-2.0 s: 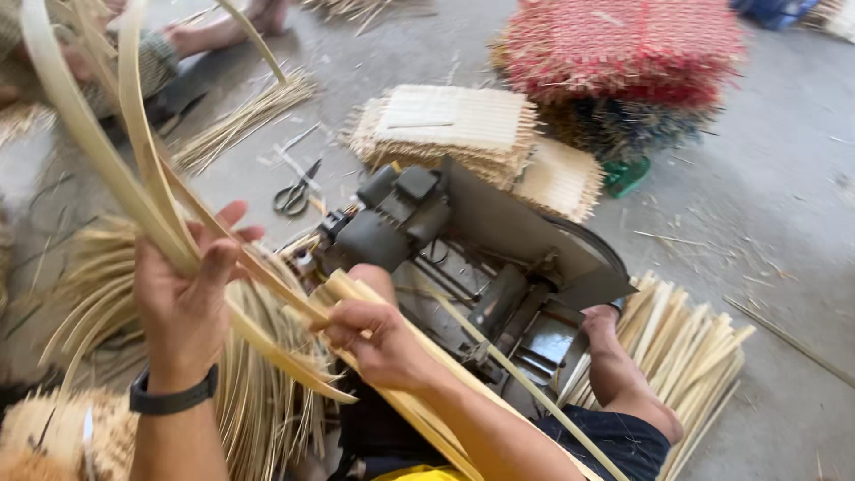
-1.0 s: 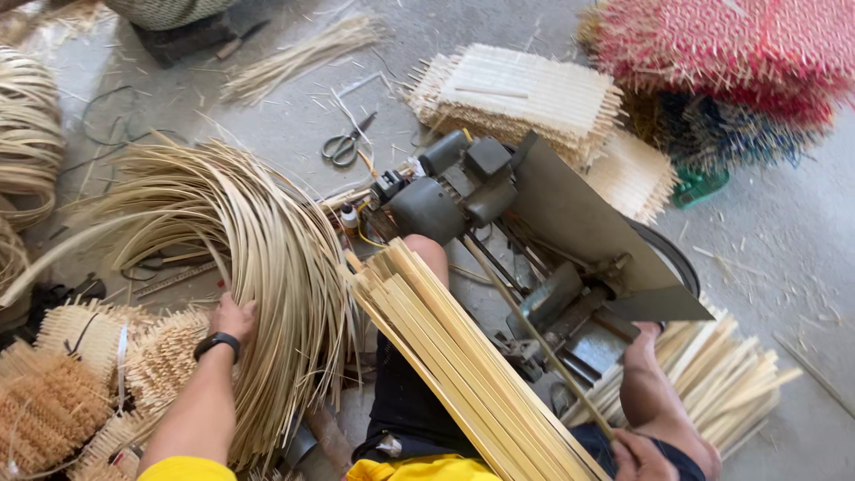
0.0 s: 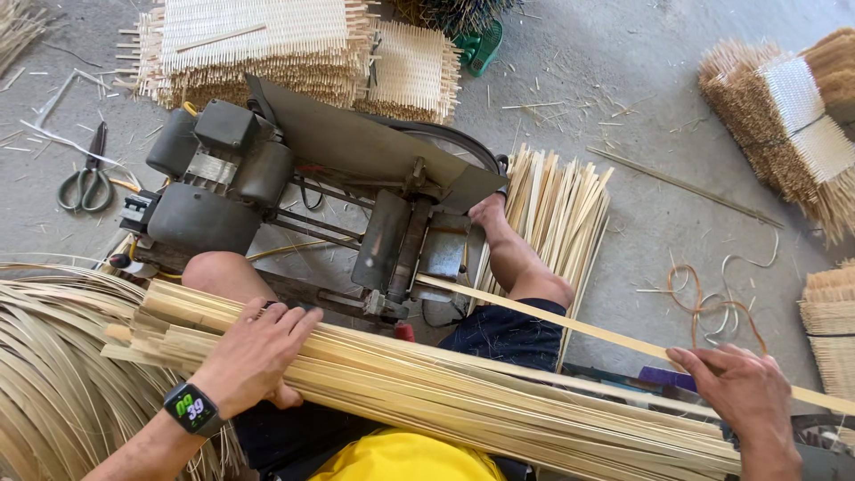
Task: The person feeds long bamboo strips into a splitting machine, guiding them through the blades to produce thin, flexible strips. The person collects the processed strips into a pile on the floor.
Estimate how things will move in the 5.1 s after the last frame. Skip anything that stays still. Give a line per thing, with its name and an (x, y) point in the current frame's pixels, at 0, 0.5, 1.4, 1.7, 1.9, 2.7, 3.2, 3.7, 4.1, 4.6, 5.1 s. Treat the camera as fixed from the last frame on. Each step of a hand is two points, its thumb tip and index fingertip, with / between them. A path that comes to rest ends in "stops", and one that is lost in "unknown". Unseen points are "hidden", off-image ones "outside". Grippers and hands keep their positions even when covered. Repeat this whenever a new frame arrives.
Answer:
long bamboo strip: (635, 345) (584, 322) (283, 217) (247, 189) (238, 174) (253, 147) (262, 144) (242, 132) (226, 120) (123, 116) (227, 158)
long bamboo strip: hidden (468, 351) (526, 353) (627, 354) (659, 359) (582, 318) (403, 275) (241, 187) (207, 157) (168, 199) hidden
long bamboo strip: hidden hidden hidden hidden hidden hidden (531, 356) (601, 349) (684, 365) (611, 333) (549, 314)
left hand: (298, 373)/(313, 310) (316, 324)/(282, 253) (300, 226)/(301, 211) (279, 206)/(282, 193) (273, 194)/(275, 184) (267, 194)/(254, 182) (280, 192)/(273, 187) (262, 175)/(255, 170) (238, 145)/(239, 146) (171, 122)/(147, 122) (279, 203)/(239, 172)
right hand: (674, 354)/(687, 355) (571, 330)/(580, 314) (500, 348)/(498, 345) (630, 362)/(634, 360) (671, 363)/(685, 367) (468, 365)/(467, 354) (494, 353)/(493, 345) (622, 362)/(630, 364) (725, 377)/(733, 379) (600, 342)/(604, 328) (463, 363)/(465, 357)

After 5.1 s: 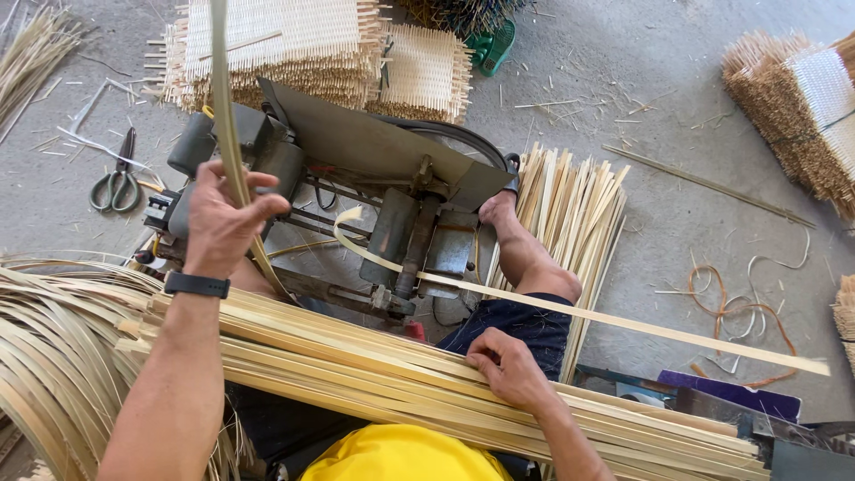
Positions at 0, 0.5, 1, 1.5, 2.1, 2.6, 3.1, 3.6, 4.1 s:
long bamboo strip: (230, 154) (322, 167) (293, 149) (226, 116) (131, 106) (153, 134) (264, 136) outside (26, 66)
long bamboo strip: (554, 309) (333, 235) (319, 184) (297, 64) (159, 68) (172, 39) (313, 79) hidden hidden
long bamboo strip: hidden (538, 367) (645, 347) (636, 337) (575, 313) (359, 252) (391, 167) outside hidden
long bamboo strip: hidden hidden hidden hidden (525, 347) (594, 363) (607, 362) (658, 363) (639, 336)
left hand: (284, 199)/(247, 169) (344, 227)/(326, 208) (322, 197)/(308, 191) (264, 133)/(259, 131) (168, 118)/(188, 137) (223, 162)/(200, 149) (310, 189)/(285, 174) (130, 10)/(103, 3) (90, 66)/(65, 80)
right hand: (468, 357)/(470, 351) (472, 361)/(478, 358) (653, 353)/(657, 354) (611, 334)/(620, 329) (508, 344)/(509, 339) (586, 364)/(592, 359) (599, 360)/(603, 354) (654, 368)/(662, 370) (611, 333)/(616, 331)

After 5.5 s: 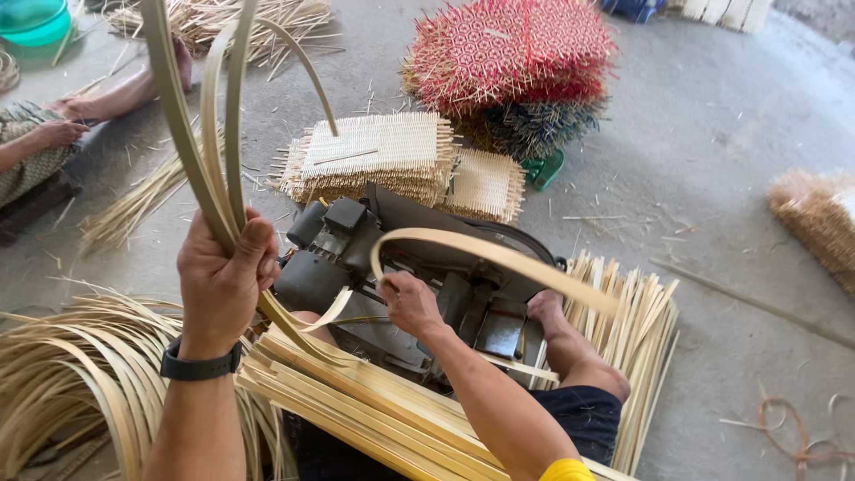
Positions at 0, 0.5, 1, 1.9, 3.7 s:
long bamboo strip: (216, 214) (297, 208) (101, 208) outside hidden
long bamboo strip: (387, 247) (444, 187) hidden hidden hidden
left hand: (258, 228)/(261, 224) (330, 218)/(324, 193) (80, 151)/(118, 147) outside (225, 415)/(121, 440)
right hand: (383, 288)/(386, 284) (387, 211)/(377, 199) (386, 264)/(379, 240) (331, 361)/(317, 354) (575, 425)/(570, 404)

